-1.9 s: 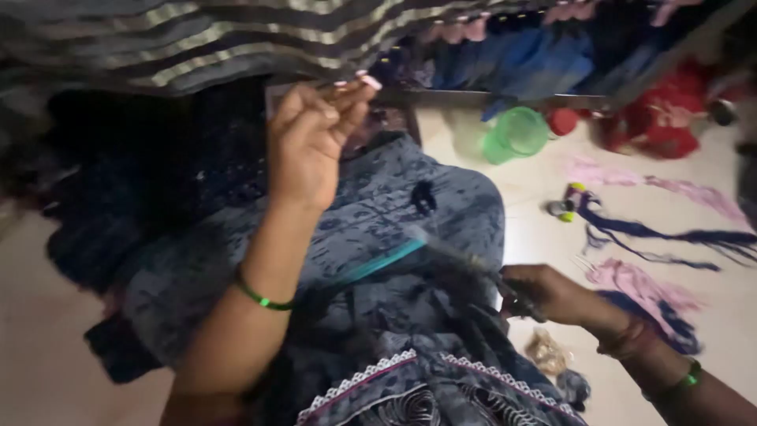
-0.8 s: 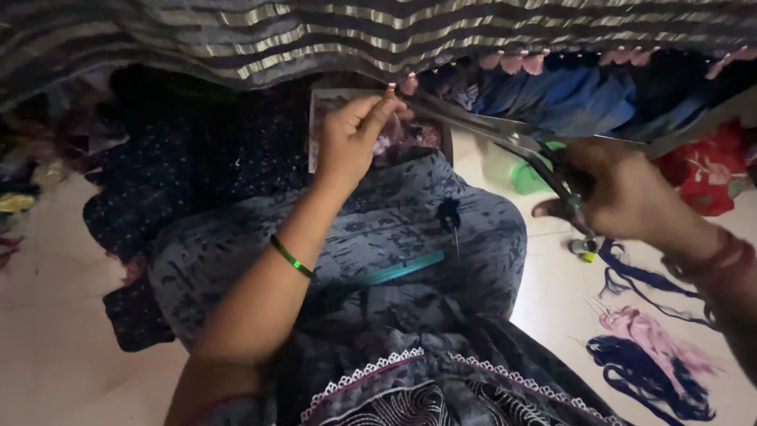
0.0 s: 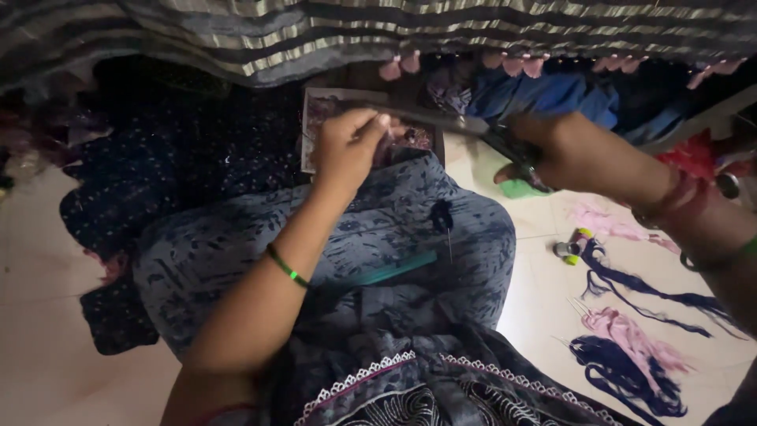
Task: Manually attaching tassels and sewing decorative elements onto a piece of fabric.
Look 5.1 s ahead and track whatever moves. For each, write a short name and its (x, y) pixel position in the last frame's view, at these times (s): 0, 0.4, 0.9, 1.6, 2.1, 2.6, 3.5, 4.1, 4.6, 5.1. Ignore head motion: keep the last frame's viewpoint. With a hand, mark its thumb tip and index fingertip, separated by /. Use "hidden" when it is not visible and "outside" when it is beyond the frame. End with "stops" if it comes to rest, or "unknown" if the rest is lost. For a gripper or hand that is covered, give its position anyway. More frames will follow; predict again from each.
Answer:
black-handled scissors: (479, 128) (477, 239) (471, 280) (571, 203) (559, 152) (587, 176) (578, 137) (489, 275) (452, 298) (452, 298)
pink thread bundle with needle: (381, 144) (336, 203) (294, 258) hidden hidden hidden hidden (286, 244) (286, 244) (297, 240)
grey gold-striped fabric: (367, 28) (367, 28) (367, 28) (384, 52) (391, 56) (419, 44) (423, 46) hidden hidden hidden
left hand: (384, 119)/(392, 121) (240, 265)/(260, 267) (311, 185)/(267, 143) (409, 85)/(417, 101) (434, 107)/(437, 113) (413, 85)/(413, 62) (441, 108)/(442, 104) (195, 168)/(199, 156) (241, 293)/(239, 289) (243, 293)/(241, 290)
right hand: (506, 181)/(511, 149) (511, 276)/(509, 257) (502, 316)/(491, 297) (605, 257)/(597, 217) (619, 222)/(598, 182) (633, 230)/(618, 189) (643, 198)/(632, 162) (533, 309)/(516, 283) (433, 244)/(428, 231) (382, 247)/(376, 234)

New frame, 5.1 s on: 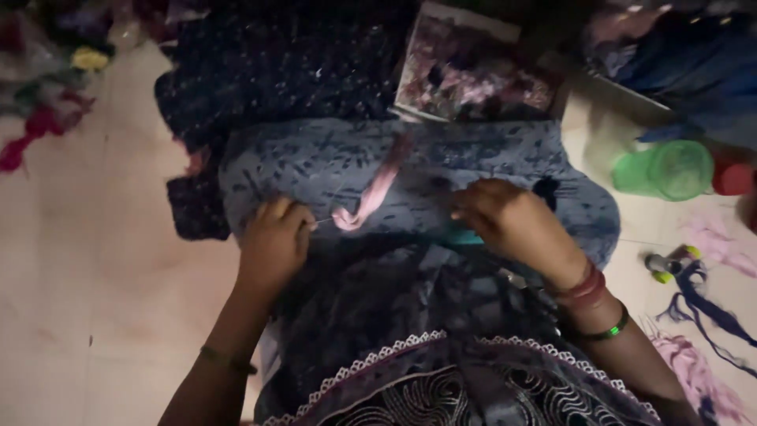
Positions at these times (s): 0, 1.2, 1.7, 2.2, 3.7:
pink thread bundle with needle: (376, 189) (491, 179) hidden hidden (551, 143)
left hand: (309, 227)/(309, 224) (475, 178)/(490, 158) (479, 186)/(502, 164) (499, 205)/(516, 135) (536, 126)/(542, 121)
right hand: (461, 217)/(458, 202) (512, 193)/(518, 177) (497, 201)/(511, 190) (582, 187)/(590, 172) (556, 129)/(546, 135)

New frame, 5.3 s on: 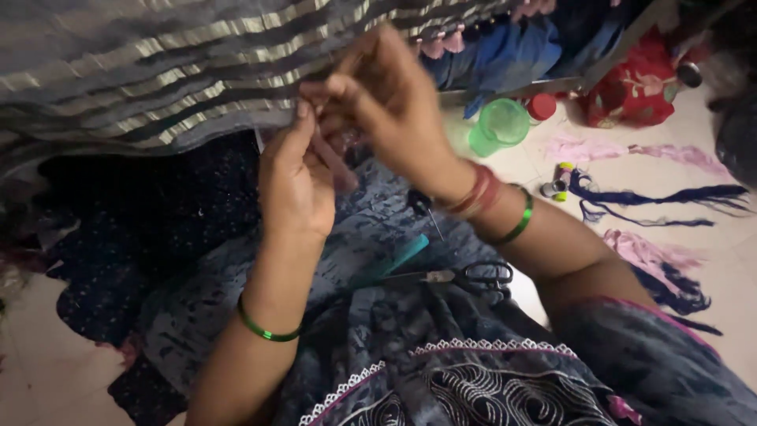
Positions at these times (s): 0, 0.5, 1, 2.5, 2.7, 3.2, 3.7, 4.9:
teal comb: (397, 258) (397, 258) (397, 258) (385, 257) (400, 257) (370, 176) (425, 81) (388, 225)
pink thread bundle with needle: (331, 160) (325, 71) hidden hidden (296, 136) (327, 131) (325, 158) (341, 133)
grey gold-striped fabric: (272, 57) (260, 69) (285, 76) hidden hidden (280, 55) (283, 39) (272, 37)
left hand: (298, 103)/(325, 93) (292, 111)/(312, 92) (321, 155)/(324, 137) unknown

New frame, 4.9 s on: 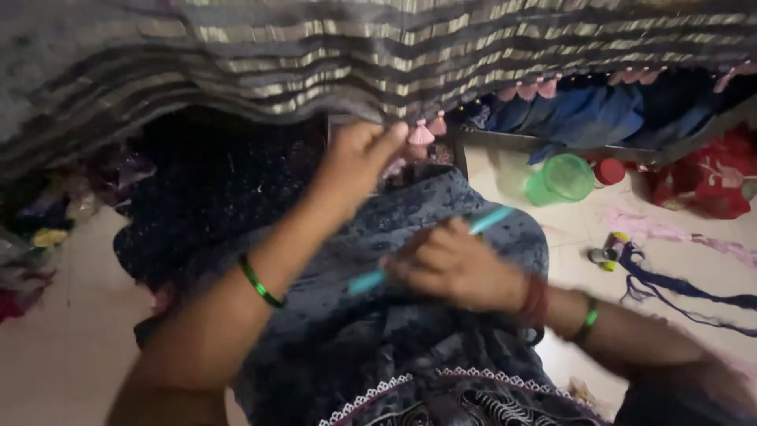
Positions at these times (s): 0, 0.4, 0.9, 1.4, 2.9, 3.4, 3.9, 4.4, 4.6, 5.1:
teal comb: (432, 251) (434, 273) (436, 299) stops
pink thread bundle with needle: (408, 154) (402, 187) (405, 181) (393, 205) (403, 204) (399, 181) (401, 176) (402, 188) (389, 192) (372, 152)
grey gold-striped fabric: (378, 57) (377, 53) (383, 56) (387, 57) (386, 73) (375, 74) (371, 74) (371, 73) (355, 66) (318, 47)
left hand: (401, 133)/(411, 150) (397, 175)/(413, 182) (412, 145)/(414, 154) (403, 155)/(397, 146) (399, 146)/(414, 155) (393, 141)/(408, 148) (397, 143)/(413, 150) (406, 148)/(417, 155) (406, 155)/(409, 161) (379, 137)/(382, 128)
right hand: (414, 275)/(386, 255) (416, 127)/(408, 151) (410, 163)/(418, 148) (416, 158)/(402, 159) (435, 214)/(435, 206) (474, 198)/(470, 170) (401, 214)/(416, 166) (441, 204)/(429, 197) (427, 149)/(418, 130) (376, 114)/(369, 96)

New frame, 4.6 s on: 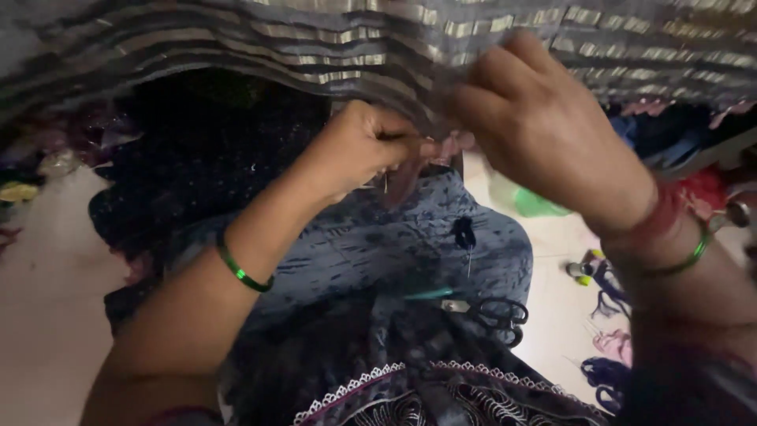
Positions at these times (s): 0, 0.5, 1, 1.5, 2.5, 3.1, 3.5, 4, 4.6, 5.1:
pink thread bundle with needle: (402, 180) (389, 138) (384, 172) (398, 156) (387, 178) (397, 168) (404, 161) (394, 182) (419, 161) (409, 161)
grey gold-striped fabric: (384, 50) (350, 25) (396, 48) (392, 50) (404, 55) (417, 35) (414, 61) (407, 60) (427, 59) (415, 56)
left hand: (424, 144)/(425, 151) (399, 124)/(401, 116) (403, 131)/(408, 126) (408, 128)/(410, 124) (405, 142)/(408, 134) (409, 145)/(415, 130) (408, 141)/(403, 135) (408, 138)/(400, 136) (424, 148)/(419, 142) (411, 141)/(410, 140)
right hand: (457, 135)/(453, 114) (400, 100)/(396, 81) (427, 137)/(429, 118) (446, 150)/(425, 143) (448, 140)/(438, 127) (422, 118)/(407, 97) (427, 131)/(426, 133) (421, 135)/(420, 138) (428, 134)/(436, 133) (432, 138)/(430, 121)

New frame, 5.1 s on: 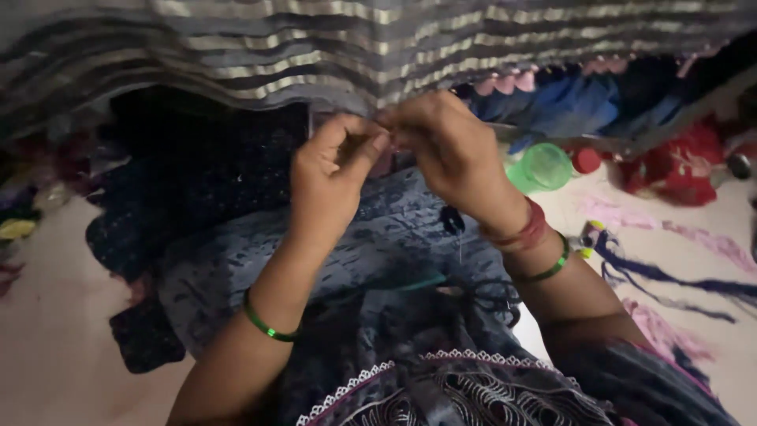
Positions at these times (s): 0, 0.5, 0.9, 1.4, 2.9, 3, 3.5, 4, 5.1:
black-handled scissors: (457, 291) (457, 291) (457, 291) (457, 291) (457, 291) (457, 291) (457, 291) (457, 291) (493, 305)
pink thread bundle with needle: (381, 160) (374, 160) (386, 157) (382, 158) (365, 159) (369, 160) (391, 164) (385, 176) (362, 151)
grey gold-striped fabric: (373, 50) (364, 52) (369, 51) (372, 46) (358, 52) (362, 53) (377, 49) (385, 58) (317, 79)
left hand: (382, 138)/(381, 137) (379, 141)/(376, 138) (386, 167)/(385, 159) (367, 136)/(386, 108) (364, 148)/(361, 143) (365, 149)/(358, 145) (387, 154)/(382, 148) (375, 136)/(366, 141) (364, 130)/(356, 127)
right hand: (401, 134)/(394, 117) (397, 140)/(395, 125) (397, 110)/(404, 104) (408, 143)/(407, 136) (384, 150)/(369, 130) (379, 149)/(369, 128) (437, 132)/(438, 120) (430, 140)/(434, 135) (526, 326)/(515, 311)

